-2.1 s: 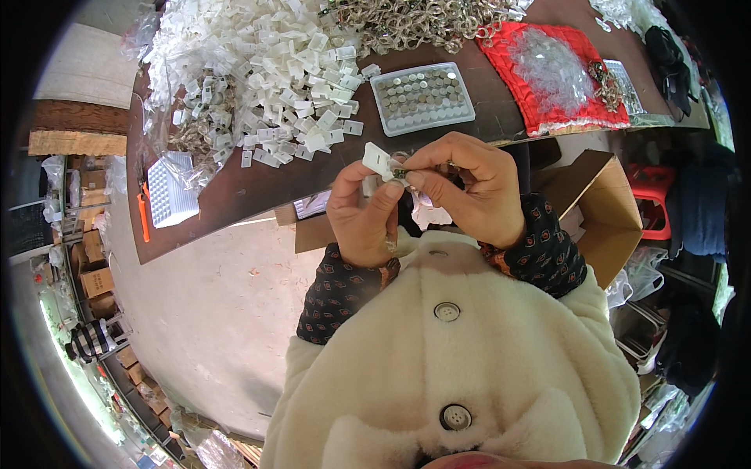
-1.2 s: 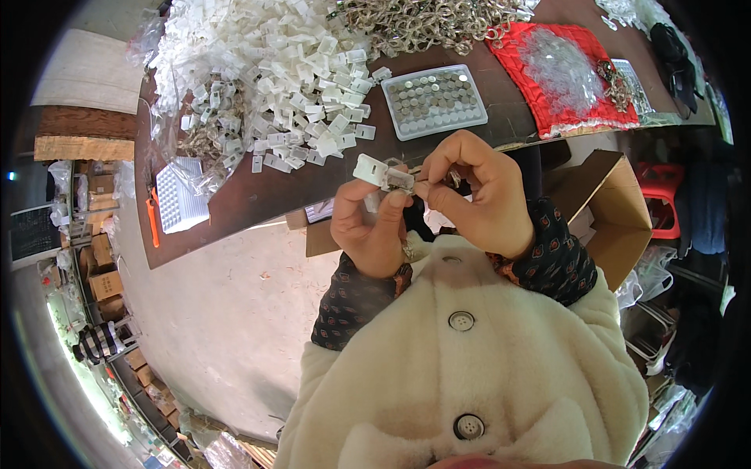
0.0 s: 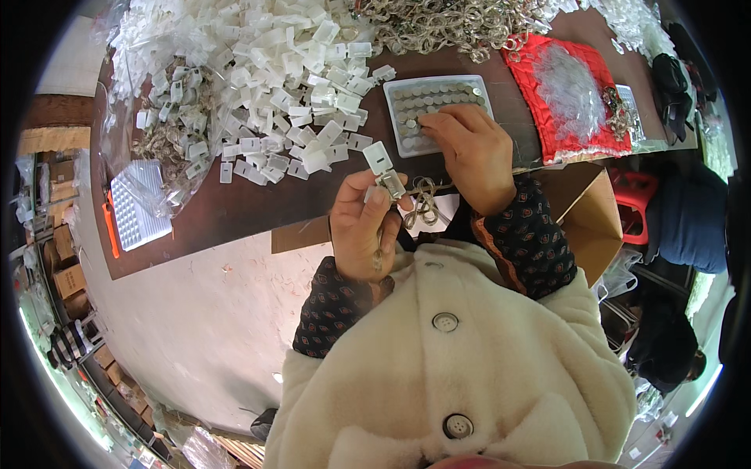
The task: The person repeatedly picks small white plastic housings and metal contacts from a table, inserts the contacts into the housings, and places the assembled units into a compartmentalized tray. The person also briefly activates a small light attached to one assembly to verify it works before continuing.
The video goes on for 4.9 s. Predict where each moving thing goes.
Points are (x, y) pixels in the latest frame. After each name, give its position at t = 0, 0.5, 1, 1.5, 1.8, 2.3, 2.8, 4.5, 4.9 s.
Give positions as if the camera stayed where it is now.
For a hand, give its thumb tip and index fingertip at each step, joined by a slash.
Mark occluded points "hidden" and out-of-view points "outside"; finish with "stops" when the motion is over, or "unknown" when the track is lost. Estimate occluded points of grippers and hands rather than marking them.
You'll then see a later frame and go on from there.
white hinged plastic battery housing: (385, 170) (392, 172) (396, 181) (376, 169) (378, 168) (379, 181) (428, 186) (435, 201) (434, 195)
coiled LED wire string with contact board: (421, 202) (419, 218) (423, 238) (411, 203) (411, 207) (409, 247) (449, 237) (458, 235) (454, 230)
left hand: (375, 190)/(379, 175) (388, 199)/(384, 180) (386, 209)/(387, 189) (366, 190)/(366, 176) (367, 189)/(366, 174) (370, 207)/(374, 196) (415, 204)/(423, 194) (415, 205)/(431, 189) (414, 191)/(438, 188)
right hand: (438, 130)/(428, 118) (424, 190)/(417, 180) (428, 207)/(415, 199) (417, 133)/(404, 118) (411, 161)/(405, 152) (406, 228)/(398, 209) (434, 184)/(421, 173) (504, 194)/(504, 173) (554, 133)/(555, 126)

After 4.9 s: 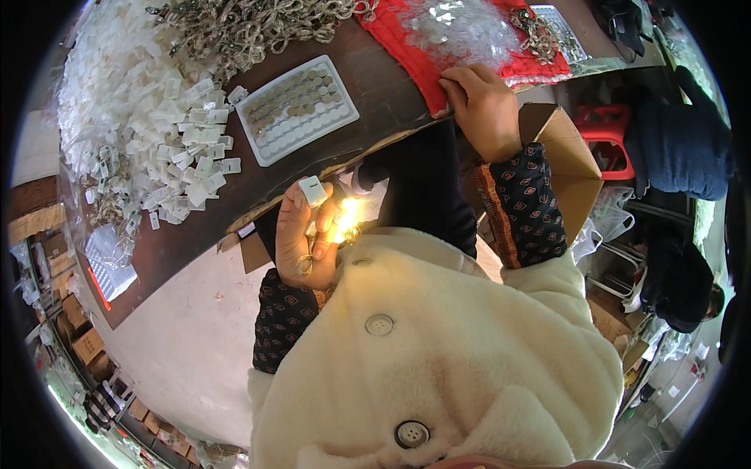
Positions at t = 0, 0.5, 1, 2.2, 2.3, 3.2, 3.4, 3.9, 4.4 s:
white hinged plastic battery housing: (312, 191) (312, 198) (315, 205) (234, 245) (236, 249) hidden hidden hidden hidden
coiled LED wire string with contact board: (345, 220) (346, 226) (350, 233) (262, 254) (260, 254) hidden hidden hidden hidden
white hinged plastic battery housing: hidden hidden hidden hidden hidden (221, 199) (227, 201) (241, 204) (252, 194)
white hinged plastic battery housing: hidden hidden hidden hidden hidden (226, 222) (205, 222) (263, 222) (271, 216)
left hand: (288, 194)/(316, 183) (294, 206)/(315, 182) (297, 212)/(309, 187) (216, 245)/(225, 224) (217, 246)/(223, 231) (233, 214)/(236, 202) (213, 213)/(221, 199) (247, 205)/(254, 185) (255, 197)/(262, 178)
right hand: (450, 79)/(450, 72) (457, 64)/(454, 54) (452, 61)/(449, 53) (227, 195)/(208, 182) (217, 195)/(199, 184) (241, 204)/(242, 189) (217, 202)/(216, 174) (335, 65)/(337, 54) (407, 39)/(414, 31)

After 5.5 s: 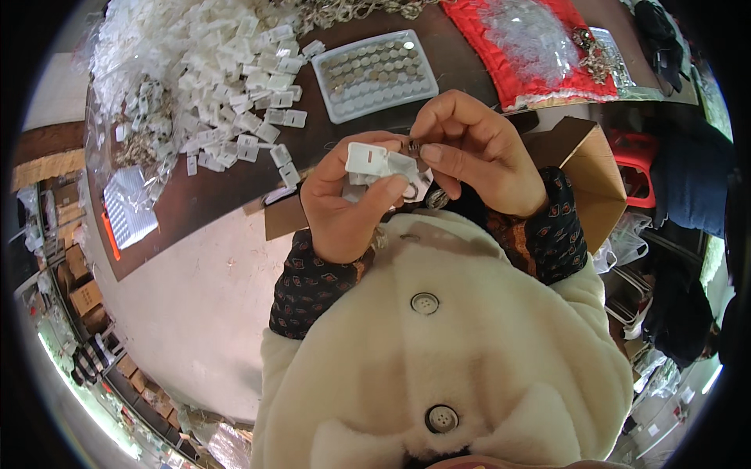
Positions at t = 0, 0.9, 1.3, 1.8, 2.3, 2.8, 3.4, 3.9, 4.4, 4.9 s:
white hinged plastic battery housing: (381, 162) (332, 186) (313, 170) (318, 168) (317, 148) (328, 137) (342, 146) (342, 149) (326, 140) (320, 140)
coiled LED wire string with contact board: (432, 188) (394, 232) (376, 222) (369, 215) (366, 191) (368, 183) (366, 203) (370, 212) (357, 193) (356, 195)
white hinged plastic battery housing: (357, 188) (317, 209) (307, 209) (305, 207) (333, 185) (340, 175) hidden hidden (335, 177) (333, 181)
left hand: (395, 180)/(387, 142) (359, 203)/(327, 171) (336, 193)/(307, 185) (330, 194)/(307, 187) (311, 168)/(310, 154) (318, 161)/(323, 146) (340, 177)/(330, 160) (336, 180)/(333, 166) (321, 164)/(324, 149) (311, 164)/(314, 153)
right hand: (429, 153)/(419, 133) (380, 199)/(364, 190) (368, 199)/(349, 184) (363, 181)/(364, 162) (380, 146)/(371, 131) (396, 80)/(390, 71) (376, 176)/(356, 159) (368, 178)/(351, 166) (360, 91)/(343, 79) (337, 149)/(331, 141)

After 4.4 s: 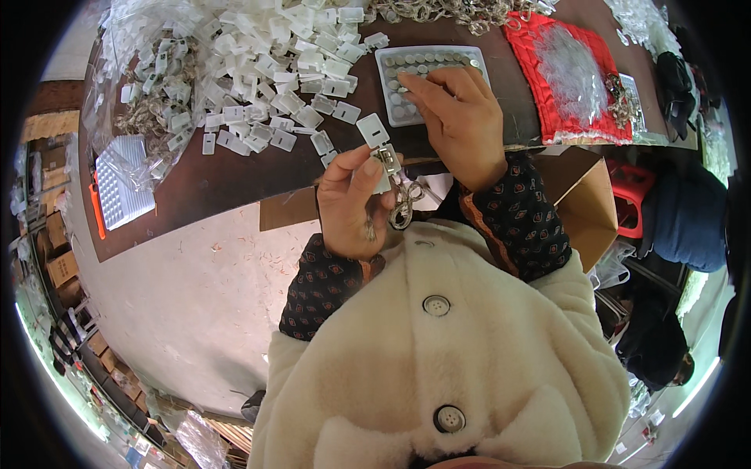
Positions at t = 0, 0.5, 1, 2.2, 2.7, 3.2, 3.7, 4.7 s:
white hinged plastic battery housing: (379, 142) (373, 140) (380, 161) (415, 182) (424, 172) (427, 177) (427, 182) (433, 193)
coiled LED wire string with contact board: (405, 203) (404, 205) (406, 228) (414, 239) (437, 222) (436, 227) (436, 232) (442, 240)
white hinged plastic battery housing: (383, 183) (381, 187) (383, 207) hidden (419, 196) (419, 201) (418, 206) (424, 218)
left hand: (371, 166)/(373, 150) (361, 165)/(362, 153) (364, 184)/(369, 172) (390, 180)/(412, 174) (409, 172)/(420, 164) (408, 175)/(422, 167) (407, 181)/(418, 171) (416, 195)/(413, 181)
right hand: (420, 97)/(409, 81) (400, 155)/(400, 147) (411, 187)/(405, 160) (441, 207)/(442, 184) (556, 114)/(559, 110) (565, 112)/(565, 101) (561, 99)/(567, 91) (455, 186)/(448, 180)

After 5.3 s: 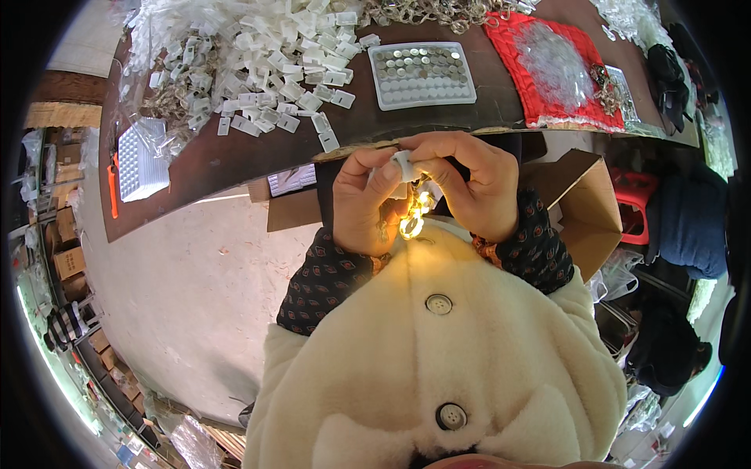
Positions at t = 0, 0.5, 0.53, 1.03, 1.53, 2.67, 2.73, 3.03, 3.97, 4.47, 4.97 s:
coiled LED wire string with contact board: (415, 213) (415, 221) (415, 222) (402, 225) (281, 143) hidden hidden hidden hidden hidden hidden
white hinged plastic battery housing: (399, 191) (398, 196) (398, 198) hidden hidden (358, 139) (358, 136) (351, 119) (387, 115) (383, 120) (367, 109)
left hand: (389, 167)/(388, 159) (390, 174)/(392, 161) (391, 174)/(394, 162) (394, 181)/(389, 167) (250, 94)/(244, 86) (368, 153)/(361, 127) (370, 147)/(364, 120) (355, 124)/(361, 106) (393, 121)/(403, 109) (384, 128)/(399, 109) (261, 424)/(250, 423)
right hand: (424, 161)/(420, 153) (440, 167)/(416, 143) (438, 167)/(417, 142) (435, 175)/(433, 164) (427, 159)/(427, 146) (390, 156)/(386, 129) (389, 156)/(386, 127) (421, 36)/(406, 7) (497, 18)/(502, 9) (507, 74)/(515, 64) (442, 51)/(435, 37)

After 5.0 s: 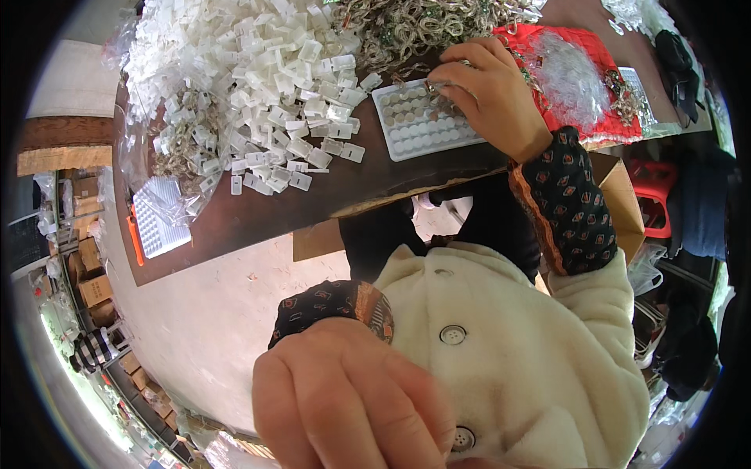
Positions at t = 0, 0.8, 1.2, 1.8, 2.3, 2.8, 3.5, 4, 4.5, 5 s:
white hinged plastic battery housing: (378, 170) (339, 157) (355, 180) (372, 202) (385, 204) (365, 195) (363, 196) (382, 172) (383, 166) (393, 162)
coiled LED wire string with contact board: (439, 98) (436, 88) (430, 109) (432, 208) (438, 231) (437, 222) (413, 227) (425, 208) (418, 200) (414, 215)
left hand: outside (337, 178)/(357, 146) (367, 194)/(367, 156) (381, 216)/(381, 177) (404, 222)/(384, 204) (382, 221)/(361, 210) (370, 223)/(352, 209) (381, 200)/(374, 188) (378, 189)/(375, 176) (387, 191)/(386, 175)
right hand: (451, 85)/(441, 72) (430, 49)/(424, 33) (443, 110)/(414, 86) (435, 189)/(427, 176) (426, 207)/(421, 203) (409, 224)/(399, 210) (397, 224)/(405, 207) (419, 204)/(410, 184) (451, 113)/(444, 100) (425, 194)/(414, 181)

